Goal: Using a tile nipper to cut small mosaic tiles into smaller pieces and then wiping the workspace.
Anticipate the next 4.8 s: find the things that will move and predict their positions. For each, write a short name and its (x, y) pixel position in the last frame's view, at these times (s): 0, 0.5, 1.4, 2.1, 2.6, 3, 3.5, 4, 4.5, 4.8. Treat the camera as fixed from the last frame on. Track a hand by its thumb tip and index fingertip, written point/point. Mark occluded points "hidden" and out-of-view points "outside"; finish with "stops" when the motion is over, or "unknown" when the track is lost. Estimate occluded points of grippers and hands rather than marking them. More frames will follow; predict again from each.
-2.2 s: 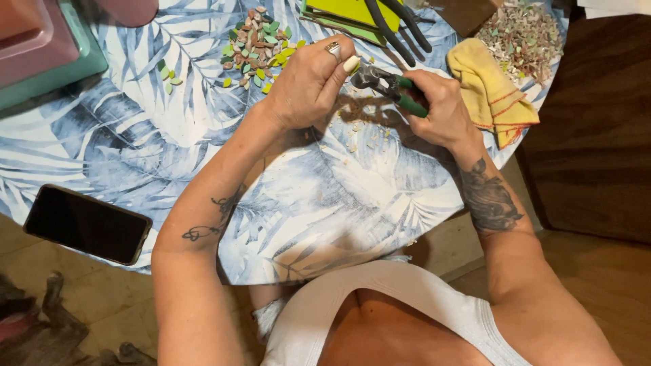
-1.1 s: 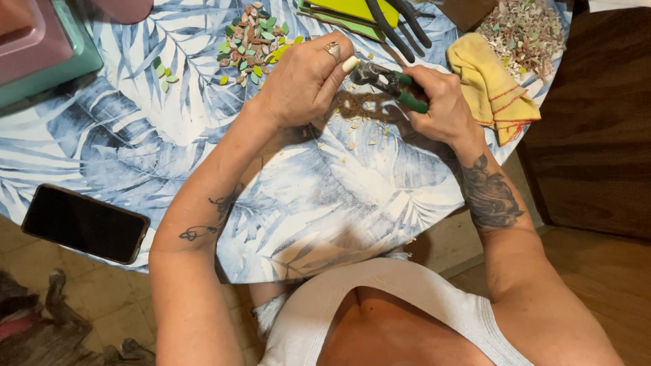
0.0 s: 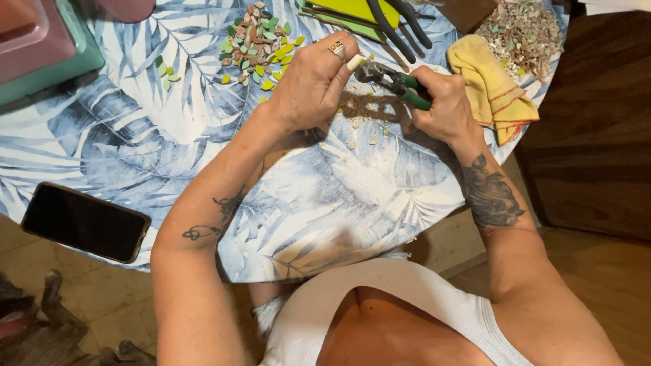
left hand: (356, 58)/(347, 70) (339, 72)/(339, 69) (351, 58)/(345, 72) (347, 68)/(344, 67) (347, 66)/(346, 70) (350, 61)/(346, 68) (354, 59)/(346, 70) (353, 62)/(346, 69) (355, 60)/(346, 72) (342, 69)/(343, 70)
right hand: (409, 94)/(408, 93) (411, 105)/(403, 72) (410, 91)/(410, 89) (411, 100)/(404, 75) (412, 95)/(410, 92) (408, 99)/(403, 75) (406, 101)/(404, 79) (407, 98)/(403, 81) (409, 96)/(407, 89) (405, 98)/(400, 76)

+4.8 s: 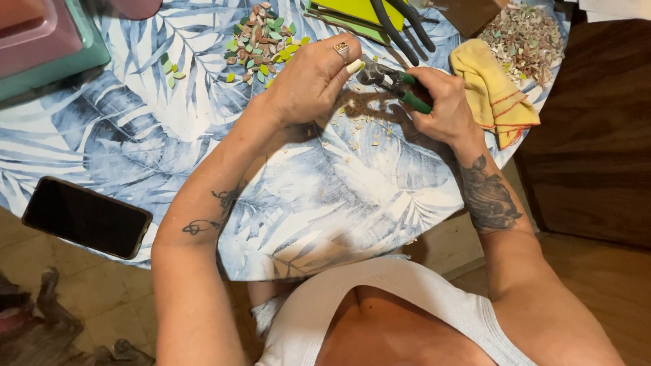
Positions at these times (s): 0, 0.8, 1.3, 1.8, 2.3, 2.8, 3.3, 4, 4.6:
left hand: (346, 68)/(347, 70) (350, 73)/(336, 76) (342, 78)/(342, 72) (340, 78)/(341, 73) (337, 83)/(340, 72) (342, 82)/(340, 75) (336, 83)/(336, 74) (334, 85)/(334, 75) (344, 79)/(339, 76)
right hand: (407, 99)/(403, 77) (413, 98)/(409, 94) (411, 102)/(403, 79) (411, 102)/(404, 84) (409, 102)/(403, 83) (406, 102)/(402, 85) (412, 101)/(403, 87) (409, 104)/(403, 83) (409, 97)/(408, 93)

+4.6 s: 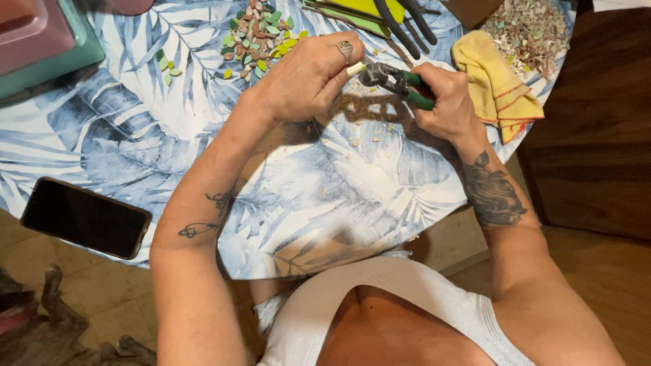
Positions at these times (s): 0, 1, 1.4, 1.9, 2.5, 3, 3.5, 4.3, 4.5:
green-handled tile nipper: (396, 80) (393, 82) (393, 82) (392, 82) (424, 53) (435, 84) (435, 87) (452, 89) (449, 91)
small lime-green leaf-shaped tile: hidden hidden hidden hidden (371, 63) (379, 65) (381, 65) (386, 63) (386, 66)
left hand: (345, 75)/(340, 71) (339, 79)/(340, 74) (339, 81)/(341, 73) (338, 79)/(339, 74) (368, 60)/(357, 77) (379, 63)/(373, 83) (371, 83)/(367, 85) (381, 66)/(378, 76) (382, 67)/(376, 81)
right hand: (411, 92)/(411, 88) (414, 102)/(404, 77) (411, 98)/(405, 81) (414, 98)/(405, 85) (420, 87)/(416, 77) (401, 115)/(398, 100) (403, 113)/(397, 100) (412, 105)/(411, 92) (409, 108)/(408, 94)

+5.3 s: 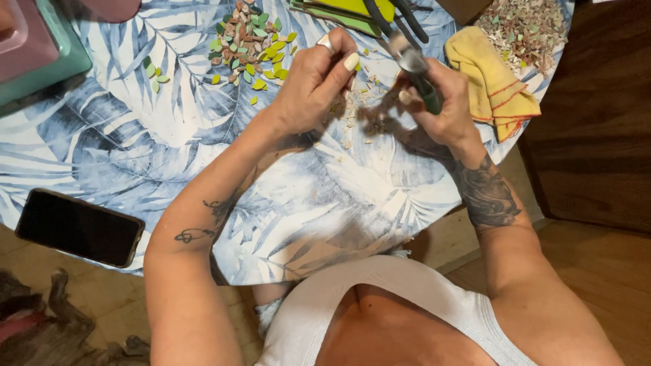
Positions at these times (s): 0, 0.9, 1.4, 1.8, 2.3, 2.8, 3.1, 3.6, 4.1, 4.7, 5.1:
green-handled tile nipper: (416, 71) (386, 79) (387, 80) (387, 78) (386, 79) (408, 48) (413, 42) (414, 41) (410, 45) (400, 44) (410, 50)
left hand: (356, 59)/(351, 74) (348, 58)/(339, 68) (348, 61)/(341, 66) (348, 59)/(341, 64) (347, 61)/(339, 65) (336, 42)/(322, 50) (351, 57)/(350, 55) (351, 55)/(355, 57) (347, 51)/(359, 57) (263, 55)/(267, 50) (359, 100)/(341, 13)
right hand: (407, 90)/(400, 85) (402, 97)/(398, 70) (405, 95)/(398, 79) (404, 97)/(397, 77) (404, 98)/(395, 75) (406, 75)/(411, 58) (400, 81)/(401, 65) (398, 79)/(399, 61) (397, 82)/(399, 62) (392, 84)/(396, 60) (394, 80)/(400, 56)

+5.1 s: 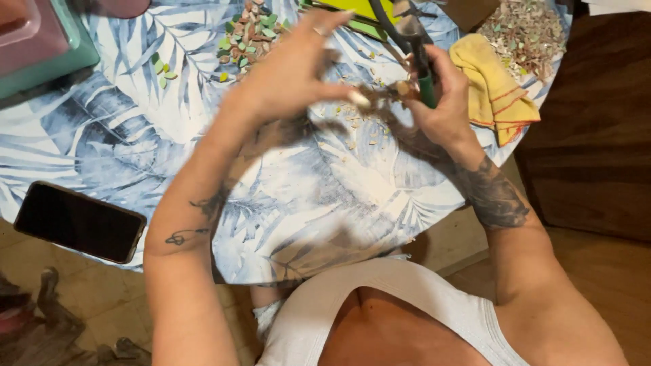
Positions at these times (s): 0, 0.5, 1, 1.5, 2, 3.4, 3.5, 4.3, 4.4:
green-handled tile nipper: (418, 53) (357, 36) outside outside outside outside outside stops
yellow cloth with red stitching: (493, 87) (493, 87) (483, 79) (298, 191) (331, 126) (341, 75) (352, 78) (370, 92) (379, 100)
small scatter of tile chips: (361, 118) (361, 118) (361, 118) (361, 118) (371, 100) (388, 97) hidden hidden hidden
left hand: (368, 100)/(353, 14) (381, 83)/(397, 60) (276, 2)/outside outside outside/(191, 2) outside/(204, 5) outside/(202, 0) outside/(207, 11) outside/(207, 11)
right hand: (401, 82)/(408, 59) (434, 98)/(456, 63) (497, 98)/(508, 67) (299, 216)/(276, 202) (316, 152)/(308, 108) (315, 78)/(325, 36) (328, 80)/(340, 45) (365, 71)/(363, 50) (378, 83)/(379, 56)

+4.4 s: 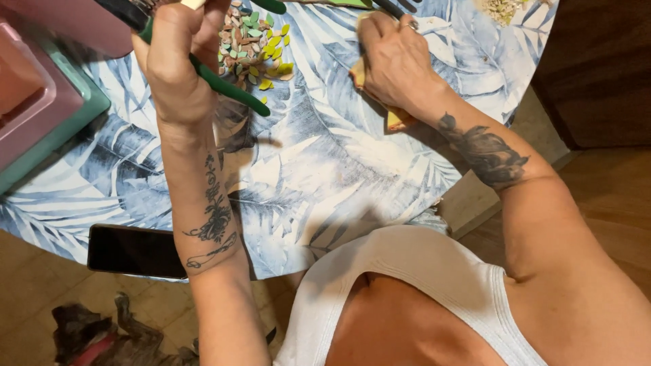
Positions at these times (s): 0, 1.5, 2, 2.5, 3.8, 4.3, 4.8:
green-handled tile nipper: (153, 14) (170, 8) (174, 2) (173, 6) outside (200, 3) (158, 85)
yellow cloth with red stitching: (374, 73) (456, 53) (472, 50) (490, 47) hidden hidden (348, 167)
left hand: (199, 17)/(193, 46) (213, 16)/(190, 15) (221, 11)/(198, 36) (214, 17)/(202, 18) (248, 19)/outside (239, 23)/(230, 28) (114, 34)/(141, 51)
right hand: (369, 58)/(364, 31) (434, 32)/(432, 3) unknown

